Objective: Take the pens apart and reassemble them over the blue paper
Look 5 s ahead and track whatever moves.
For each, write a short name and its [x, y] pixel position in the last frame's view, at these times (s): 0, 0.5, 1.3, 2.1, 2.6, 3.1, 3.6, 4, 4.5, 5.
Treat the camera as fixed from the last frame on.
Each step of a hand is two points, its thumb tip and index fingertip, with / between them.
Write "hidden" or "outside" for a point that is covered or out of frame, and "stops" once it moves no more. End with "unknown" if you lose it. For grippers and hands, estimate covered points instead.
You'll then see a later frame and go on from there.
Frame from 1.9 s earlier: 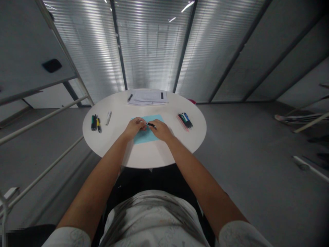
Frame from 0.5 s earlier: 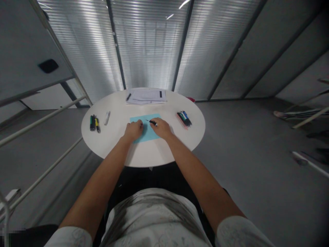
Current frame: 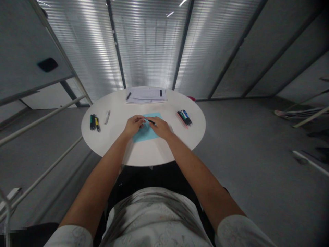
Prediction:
right hand: [150, 123]/[145, 118] [150, 124]/[145, 120] [149, 126]/[147, 121] [148, 125]/[150, 125] [152, 127]/[151, 125] [149, 124]/[148, 125] [148, 126]/[149, 126] [150, 125]/[150, 124] stops

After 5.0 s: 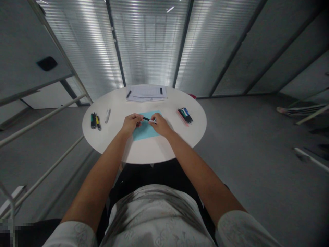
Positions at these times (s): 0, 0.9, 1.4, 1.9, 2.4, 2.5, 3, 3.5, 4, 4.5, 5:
white pen with black grip: [151, 121] [149, 119] [148, 119] [149, 118] [149, 119] [148, 119] [148, 118] [151, 113] [159, 114] [164, 114] [164, 114]
left hand: [144, 116]/[142, 119] [141, 114]/[139, 117] [140, 114]/[138, 116] [140, 113]/[138, 115] [140, 113]/[138, 116] [139, 113]/[138, 115] [139, 113]/[137, 116] [141, 113]/[140, 115] [145, 122]/[144, 119] [141, 124]/[141, 122] [140, 123]/[140, 123]
right hand: [149, 122]/[150, 119] [151, 119]/[151, 122] [151, 119]/[151, 121] [150, 121]/[151, 119] [152, 118]/[152, 122] [151, 119]/[152, 119] [150, 120]/[151, 122] [162, 107]/[157, 110] [172, 105]/[162, 112] [178, 105]/[167, 112] [180, 105]/[169, 112]

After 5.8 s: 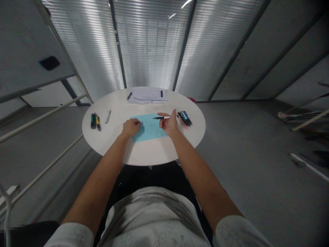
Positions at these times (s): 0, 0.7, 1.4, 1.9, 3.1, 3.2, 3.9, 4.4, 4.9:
white pen with black grip: [166, 117] [162, 120] [169, 117] [166, 119] [164, 122] [166, 120] [175, 115] stops
right hand: [170, 108]/[159, 115] [157, 121]/[155, 125] [164, 114]/[160, 123] [163, 115]/[171, 109] [161, 120]/[164, 112] [164, 118]/[165, 111] [177, 118]/[175, 115] stops

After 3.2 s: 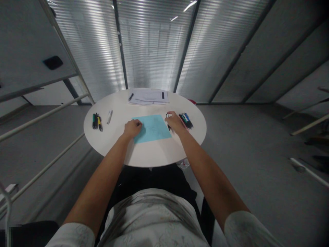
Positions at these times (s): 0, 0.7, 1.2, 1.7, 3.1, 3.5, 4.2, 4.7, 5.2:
white pen with black grip: [168, 122] [177, 117] [177, 117] [177, 118] [181, 122] stops
left hand: [140, 125]/[142, 125] [140, 126]/[141, 125] [140, 125]/[142, 125] [140, 125]/[141, 125] [140, 125]/[141, 125] [125, 121]/[123, 116] [122, 123]/[117, 123] [121, 123]/[117, 121] [123, 122]/[119, 121]
right hand: [166, 120]/[167, 113] [178, 120]/[177, 117] [179, 119]/[178, 117] [178, 120]/[179, 118] [163, 120]/[162, 121] [161, 126]/[159, 125] stops

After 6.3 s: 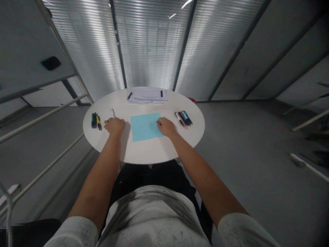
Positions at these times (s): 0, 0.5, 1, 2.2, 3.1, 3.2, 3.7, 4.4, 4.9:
all-white pen: [114, 115] [119, 115] [137, 111] [150, 119] stops
left hand: [121, 121]/[118, 121] [121, 120]/[118, 118] [129, 114]/[130, 114] [141, 118]/[141, 120] [141, 118]/[140, 119] [141, 118]/[140, 120] [140, 118]/[139, 122] [142, 118]/[140, 123] [143, 119]/[141, 120]
right hand: [159, 124]/[157, 123] [160, 124]/[157, 123] [159, 122]/[157, 120] [161, 115]/[160, 124] [160, 116]/[161, 123] [160, 116]/[161, 124] [158, 118]/[161, 122] [160, 119]/[161, 117] [160, 117]/[160, 118]

